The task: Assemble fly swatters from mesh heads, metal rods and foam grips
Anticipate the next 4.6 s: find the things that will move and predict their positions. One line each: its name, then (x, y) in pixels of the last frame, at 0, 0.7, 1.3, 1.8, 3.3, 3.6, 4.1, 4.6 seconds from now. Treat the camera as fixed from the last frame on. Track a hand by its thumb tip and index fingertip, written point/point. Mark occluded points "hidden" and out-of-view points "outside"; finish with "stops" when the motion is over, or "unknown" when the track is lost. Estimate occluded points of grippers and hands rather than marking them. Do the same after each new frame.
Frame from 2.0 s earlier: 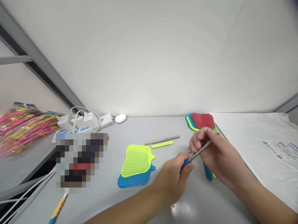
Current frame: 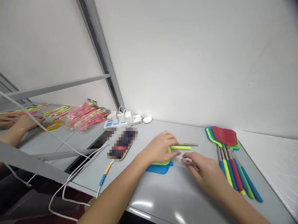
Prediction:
blue foam grip: hidden (215, 184) hidden hidden hidden (207, 152) stops
telescopic metal rod: (190, 162) (178, 172) (200, 158) (202, 151) (196, 151) (192, 147) (193, 148) (193, 145)
blue mesh swatter head: (158, 167) (158, 167) (176, 158) (173, 141) (170, 141) (165, 138) (167, 139) (167, 134)
neon yellow mesh swatter head: (163, 160) (158, 147) (162, 141) hidden hidden hidden hidden (160, 146)
left hand: (182, 156)/(183, 149) (161, 148)/(160, 134) (168, 134)/(170, 138) (174, 138)/(176, 139) (172, 138)/(174, 137) (168, 136)/(169, 136) (172, 139)/(172, 137) (162, 125)/(169, 129)
right hand: (187, 164)/(184, 162) (176, 171)/(179, 171) (193, 157)/(192, 157) (194, 150)/(195, 149) (196, 155)/(196, 148) (209, 156)/(206, 153) (208, 155)/(209, 157) (206, 152)/(209, 155)

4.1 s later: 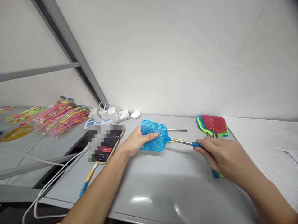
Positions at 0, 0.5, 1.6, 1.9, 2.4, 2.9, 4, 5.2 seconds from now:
blue foam grip: (197, 146) (198, 143) outside hidden hidden hidden outside outside
telescopic metal rod: (182, 142) (182, 138) (169, 192) (168, 183) (153, 202) (157, 196) (144, 189) (166, 144)
blue mesh swatter head: (154, 136) (152, 130) (140, 158) (132, 165) (108, 172) (85, 171) (44, 177) (41, 98)
left hand: (159, 134)/(160, 132) (146, 121)/(156, 124) (159, 182)/(166, 178) (156, 181)/(162, 175) (135, 191)/(145, 187) (113, 193)/(124, 184) (114, 187)/(128, 185) (179, 143)/(195, 152)
right hand: (198, 148)/(199, 149) (196, 145)/(199, 147) (168, 196)/(168, 208) (164, 189)/(159, 193) (157, 204)/(166, 223) (190, 212)/(181, 202) (179, 200)/(190, 203) (244, 184)/(247, 184)

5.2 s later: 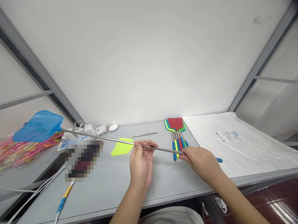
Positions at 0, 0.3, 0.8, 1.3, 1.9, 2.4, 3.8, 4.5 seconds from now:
blue foam grip: (218, 160) (225, 166) (240, 164) (244, 160) (219, 152) (218, 157) (158, 162) (172, 154)
telescopic metal rod: (130, 143) (120, 141) (148, 152) (165, 158) (159, 154) (159, 156) (134, 157) (162, 138)
blue mesh swatter head: (40, 127) (27, 119) (35, 140) (52, 158) (70, 159) (74, 161) (103, 148) (149, 116)
left hand: (136, 140)/(145, 143) (117, 137)/(123, 142) (134, 147)/(144, 146) (85, 155)/(96, 153) (93, 155)/(105, 150) (77, 165)/(91, 154) (111, 156)/(124, 151) (157, 129)/(164, 133)
right hand: (180, 157)/(185, 157) (190, 159)/(194, 161) (186, 159)/(189, 161) (203, 160)/(203, 158) (178, 154)/(177, 152) (178, 157)/(178, 154) (158, 165)/(165, 173) (171, 156)/(169, 148)

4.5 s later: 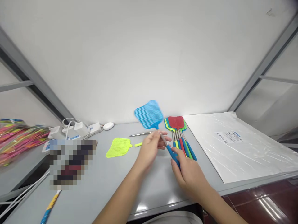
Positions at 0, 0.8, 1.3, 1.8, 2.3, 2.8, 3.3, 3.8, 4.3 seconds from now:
blue foam grip: (175, 157) (185, 143) hidden hidden hidden hidden hidden hidden hidden
telescopic metal rod: (163, 139) (180, 134) (178, 133) stops
blue mesh swatter head: (149, 114) (175, 120) stops
neon yellow foam grip: (139, 145) (139, 145) (139, 145) (152, 149) (137, 143) (144, 147) (144, 146) (150, 144) (143, 146)
telescopic metal rod: (141, 134) (141, 134) (141, 134) (140, 138) (147, 118) (157, 128) (153, 135) (153, 135) (148, 133)
left hand: (159, 130)/(166, 133) (144, 136)/(145, 142) (138, 144)/(140, 146) (147, 151)/(147, 151) (138, 142)/(140, 145) (144, 147)/(147, 150) (145, 147)/(148, 149) (153, 147)/(155, 142) (124, 139)/(125, 139)
right hand: (174, 159)/(170, 150) (183, 142)/(185, 142) (173, 138)/(175, 136) (142, 135)/(144, 136) (147, 121)/(147, 121) (157, 130)/(156, 130) (150, 139)/(149, 138) (153, 135)/(151, 139) (147, 132)/(148, 138)

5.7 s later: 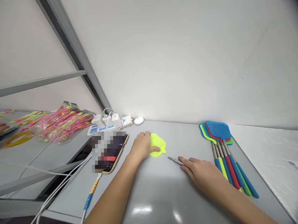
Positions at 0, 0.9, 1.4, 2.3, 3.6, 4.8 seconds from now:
neon yellow mesh swatter head: (156, 145) (160, 146) (159, 137) (159, 148) (170, 133) (169, 130)
telescopic metal rod: (176, 161) (176, 158) (180, 148) (184, 159) (194, 142) (187, 152)
left hand: (160, 149)/(151, 137) (163, 143)/(158, 137) (159, 132)/(160, 132) (165, 149)/(167, 145) (173, 127)/(177, 131) (184, 142)/(193, 149)
right hand: (184, 165)/(179, 160) (184, 161)/(177, 155) (189, 154)/(182, 148) (192, 162)/(187, 164) (205, 145)/(198, 141) (189, 151)/(189, 163)

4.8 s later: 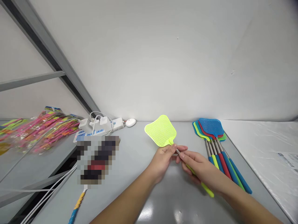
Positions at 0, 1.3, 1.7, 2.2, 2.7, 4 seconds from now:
neon yellow mesh swatter head: (161, 131) (90, 117) (25, 140) hidden hidden outside
neon yellow foam grip: (201, 182) hidden hidden outside outside (241, 160)
telescopic metal rod: (180, 154) (163, 148) (167, 175) (160, 176) (146, 162) (126, 127)
left hand: (176, 144)/(186, 150) (159, 142)/(169, 148) (119, 161)/(133, 166) (66, 159)/(89, 156) (157, 168)/(172, 169) (107, 121)/(130, 126)
right hand: (181, 153)/(182, 165) (194, 165)/(200, 173) (241, 208)/(250, 215) (250, 200)/(256, 204) (212, 182)/(213, 180) (237, 161)/(234, 161)

